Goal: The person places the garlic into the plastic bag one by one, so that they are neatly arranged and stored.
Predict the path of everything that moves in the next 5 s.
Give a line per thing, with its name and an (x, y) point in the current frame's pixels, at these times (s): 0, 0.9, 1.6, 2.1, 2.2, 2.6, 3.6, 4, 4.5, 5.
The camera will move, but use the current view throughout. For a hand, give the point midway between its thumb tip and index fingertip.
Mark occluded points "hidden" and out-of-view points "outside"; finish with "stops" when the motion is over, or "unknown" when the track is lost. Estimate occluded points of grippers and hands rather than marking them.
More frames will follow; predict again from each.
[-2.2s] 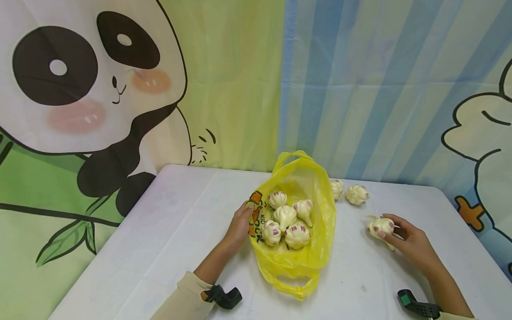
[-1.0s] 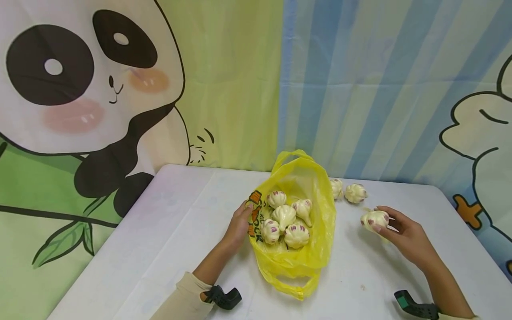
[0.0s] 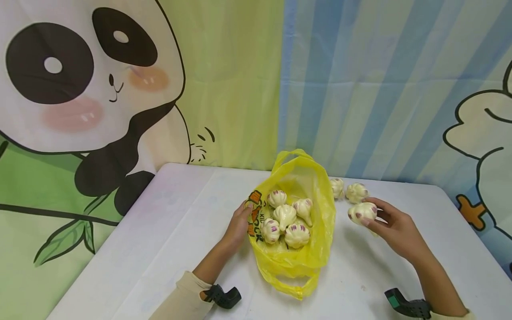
white garlic bulb: (363, 213) (345, 193) (319, 183) (303, 181) (301, 182) (300, 184) (291, 194) stops
right hand: (361, 209) (343, 191) (317, 180) (301, 178) (299, 178) (298, 178) (299, 179) (306, 178) (327, 164) (348, 167)

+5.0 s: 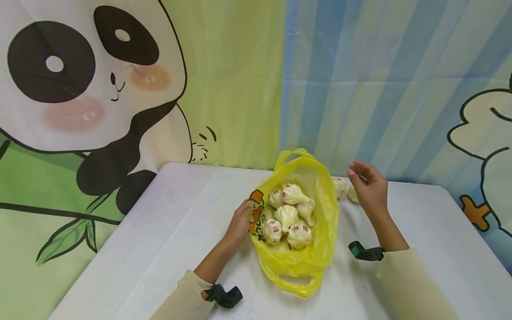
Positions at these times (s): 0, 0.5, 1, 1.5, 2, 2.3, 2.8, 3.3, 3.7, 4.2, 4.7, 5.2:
white garlic bulb: (354, 194) (354, 194) (354, 194) (359, 192) (361, 192) (364, 190) (366, 188) (363, 175) (358, 169) (338, 166) (321, 172) (308, 180)
right hand: (351, 167) (374, 174) (374, 183) (364, 185) (366, 186) (370, 185) (374, 182) (372, 170) (364, 164) (341, 162) (323, 165) (308, 173)

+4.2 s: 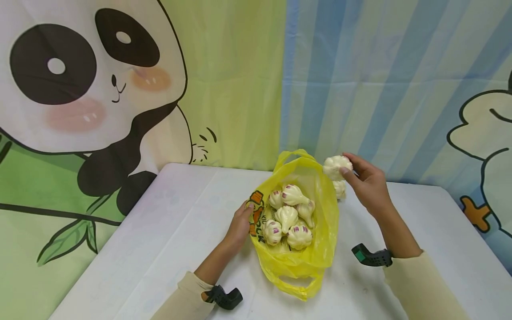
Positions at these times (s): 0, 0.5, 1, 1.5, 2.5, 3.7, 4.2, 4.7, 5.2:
white garlic bulb: (338, 167) (320, 173) (307, 181) (297, 187) (304, 184) stops
right hand: (341, 163) (323, 166) (308, 174) (297, 181) (308, 178) (330, 165) (342, 167) (349, 174) (351, 180)

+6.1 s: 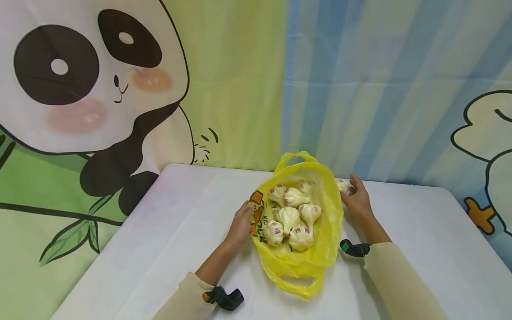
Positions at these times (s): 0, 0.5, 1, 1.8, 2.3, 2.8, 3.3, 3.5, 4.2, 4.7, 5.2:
white garlic bulb: (342, 187) (342, 186) (342, 186) (345, 185) (346, 171) (347, 160) (329, 155) (317, 161) (288, 189) (284, 193) (272, 204)
right hand: (343, 180) (342, 181) (341, 181) (346, 181) (348, 166) (349, 155) (332, 151) (319, 158) (288, 182) (282, 187) (283, 186)

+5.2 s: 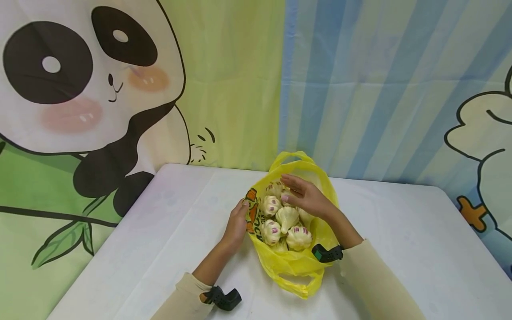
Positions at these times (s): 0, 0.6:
right hand: (281, 186) (297, 182)

